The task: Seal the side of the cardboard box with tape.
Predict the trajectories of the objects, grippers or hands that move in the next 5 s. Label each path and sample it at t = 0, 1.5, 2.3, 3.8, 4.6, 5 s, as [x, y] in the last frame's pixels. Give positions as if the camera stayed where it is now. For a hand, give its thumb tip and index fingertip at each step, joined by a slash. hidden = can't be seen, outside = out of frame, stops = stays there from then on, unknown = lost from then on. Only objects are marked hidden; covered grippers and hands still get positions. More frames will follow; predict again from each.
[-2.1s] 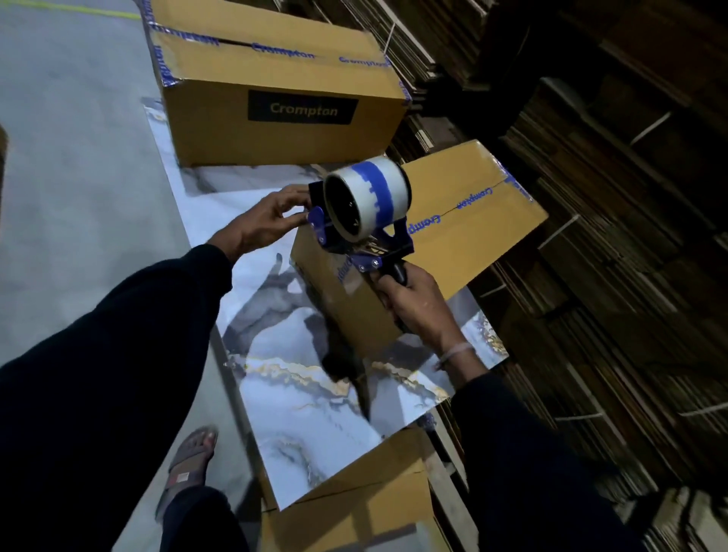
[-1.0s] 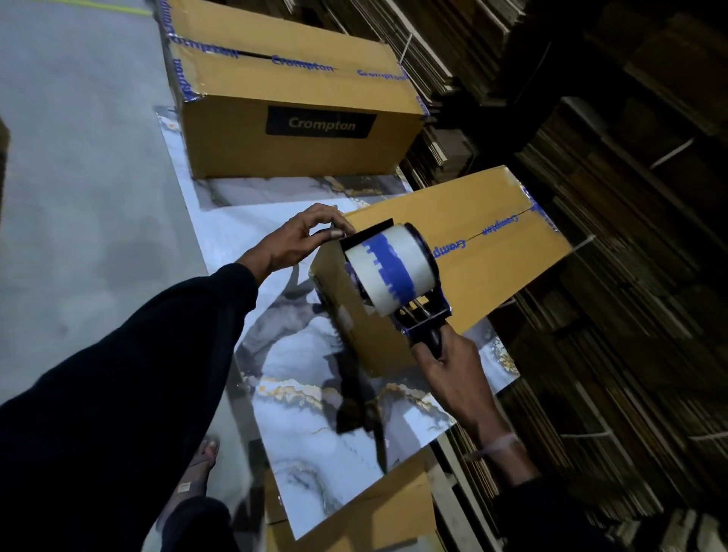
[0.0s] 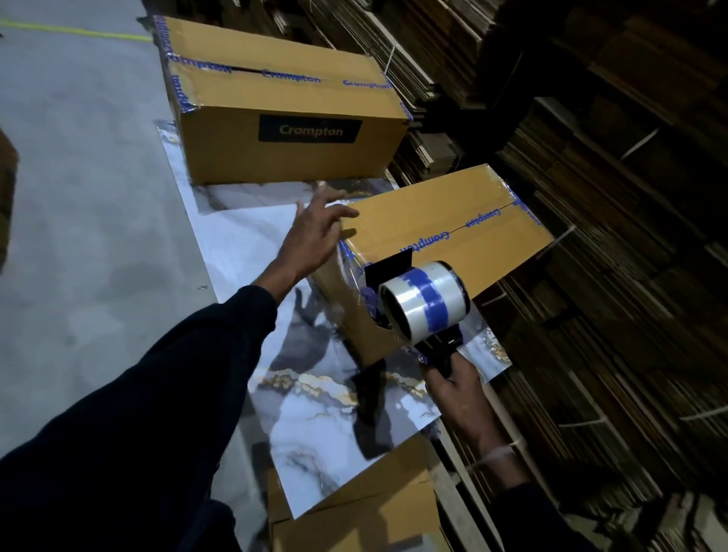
blue tape dispenser: [423, 313] [451, 387] [444, 399] [425, 371] [440, 376] [452, 390]
left hand: [333, 221]/[354, 217] [384, 237]/[382, 213] [384, 239]/[381, 214] [446, 304]/[463, 281] [449, 301]/[461, 279] [449, 298]/[460, 274]
right hand: [423, 363]/[429, 371] [454, 431]/[460, 445] [460, 429]/[452, 422] [462, 395]/[458, 394] [475, 379]/[485, 385] [460, 418]/[459, 414]

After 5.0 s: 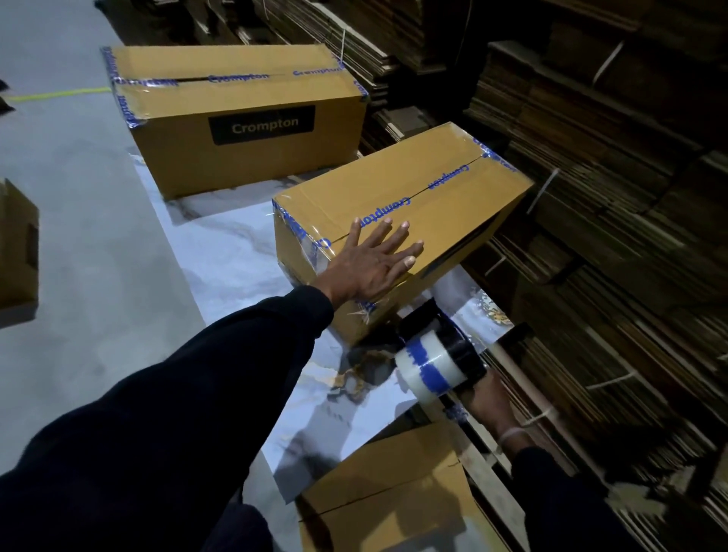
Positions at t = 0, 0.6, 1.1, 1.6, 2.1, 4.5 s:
blue tape dispenser: [440, 359] [418, 360] [420, 348] [420, 343] [405, 320] [405, 320]
left hand: [408, 259]/[420, 234] [409, 258]/[420, 233] [409, 259]/[420, 234] [408, 259]/[419, 235] [407, 258]/[417, 237] [366, 234]/[377, 215]
right hand: [451, 385]/[449, 381] [388, 402]/[409, 414] [377, 369]/[389, 384] [377, 355]/[371, 362] [419, 342]/[463, 315] [386, 247]/[406, 242]

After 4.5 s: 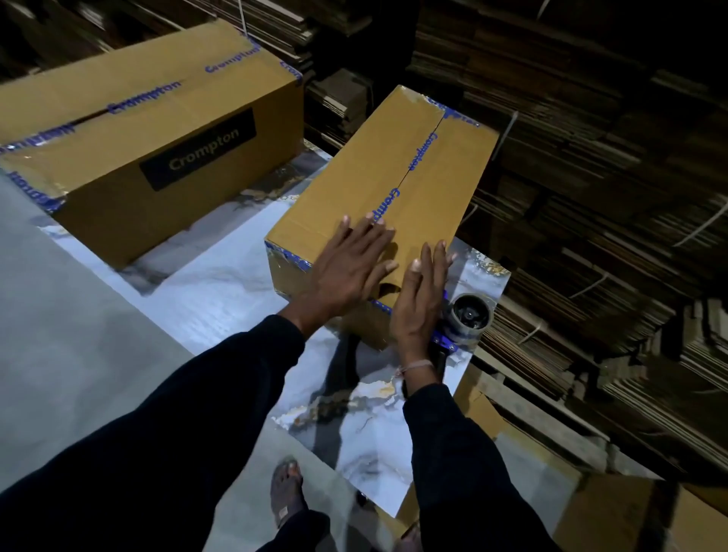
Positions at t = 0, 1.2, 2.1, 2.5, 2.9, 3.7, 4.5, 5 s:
blue tape dispenser: [461, 324] [461, 324] [461, 324] [461, 324] [423, 309] [421, 311] [464, 306] [467, 300]
left hand: [393, 257]/[386, 227] [269, 201]/[229, 188] [256, 185]/[260, 202] [227, 205]/[230, 224] [401, 258]/[399, 231] [400, 270]/[408, 226] [399, 271]/[407, 229] [360, 238]/[360, 207]
right hand: [416, 264]/[425, 248] [338, 295]/[325, 240] [317, 293]/[325, 238] [317, 298]/[325, 240] [398, 309]/[421, 299] [401, 335]/[409, 350] [438, 323]/[447, 340] [376, 250]/[408, 246]

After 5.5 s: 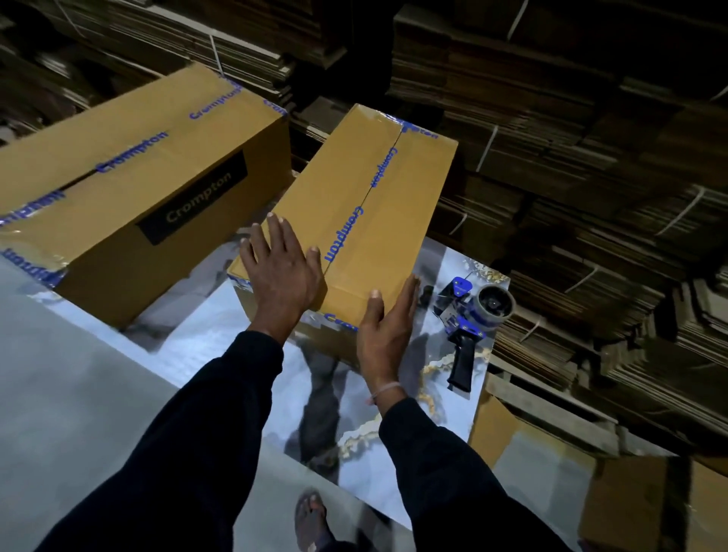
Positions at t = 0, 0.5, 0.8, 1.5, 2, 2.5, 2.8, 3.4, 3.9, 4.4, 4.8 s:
cardboard box with Crompton tape: [350, 225] [350, 225] [350, 225] [350, 225] [350, 225] [350, 225] [350, 225] [355, 225] [331, 237] [282, 279] [235, 210]
left hand: [309, 248]/[277, 226] [289, 242]/[259, 224] [284, 242]/[258, 224] [228, 230]/[253, 236] [321, 175]/[315, 170] [321, 165]/[321, 163] [321, 165]/[322, 166] [319, 167]/[315, 176] [281, 216]/[289, 203] [200, 265]/[230, 270] [146, 200]/[186, 184]
right hand: [377, 291]/[412, 276] [349, 330]/[352, 285] [336, 325]/[325, 275] [257, 245]/[264, 193] [314, 142]/[325, 122] [355, 111]/[366, 95] [389, 127]/[404, 111] [406, 200]/[435, 188] [370, 282]/[402, 266] [339, 335]/[355, 319] [311, 280]/[318, 268]

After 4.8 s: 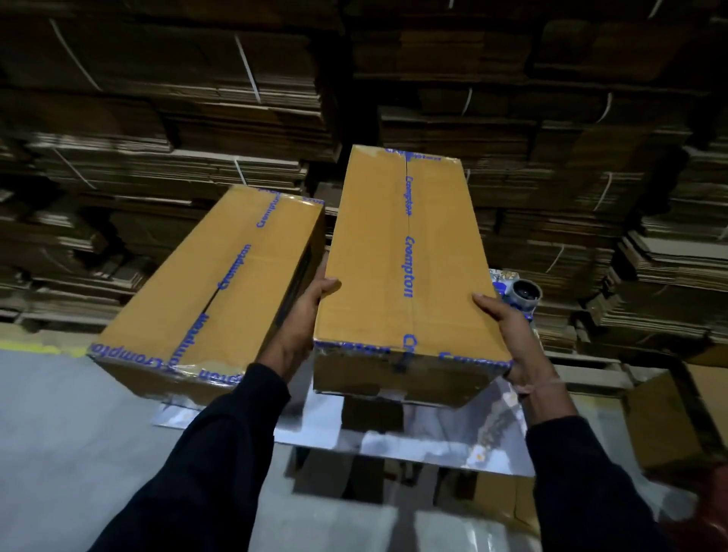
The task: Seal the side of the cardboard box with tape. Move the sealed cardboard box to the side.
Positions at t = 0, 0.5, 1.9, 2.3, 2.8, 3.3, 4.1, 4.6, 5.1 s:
cardboard box with Crompton tape: [407, 273] [269, 235] [208, 238] [199, 238] stops
plain cardboard box: [500, 499] [500, 499] [500, 499] [500, 499] [500, 499] [500, 499] [500, 499] [556, 445] [517, 448]
left hand: [339, 288]/[344, 270] [153, 226]/[170, 199] [219, 250]/[212, 215] [437, 352]/[426, 312] [574, 468]/[566, 433] [672, 428]/[663, 402] [659, 402]/[636, 375] [564, 430]/[538, 409] [515, 448]/[485, 430]
right hand: [473, 301]/[463, 295] [328, 238]/[324, 234] [296, 248]/[288, 250] [452, 342]/[448, 329] [644, 484]/[629, 469] outside [702, 397]/[696, 390] [580, 434]/[591, 425] [536, 451]/[561, 454]

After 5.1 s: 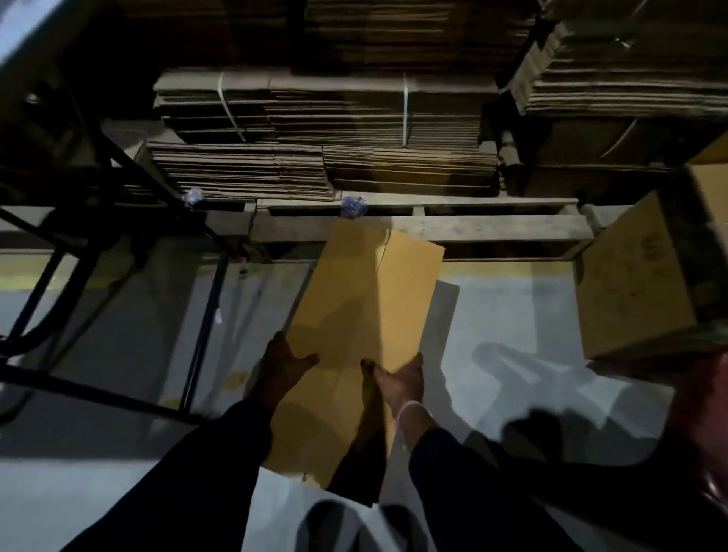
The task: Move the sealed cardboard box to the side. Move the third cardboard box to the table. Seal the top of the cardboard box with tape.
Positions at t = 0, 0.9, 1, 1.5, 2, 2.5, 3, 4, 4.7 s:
plain cardboard box: [350, 353] outside hidden hidden hidden hidden hidden hidden hidden
left hand: [322, 354]/[280, 330] outside unknown
right hand: [366, 356]/[426, 355] outside unknown

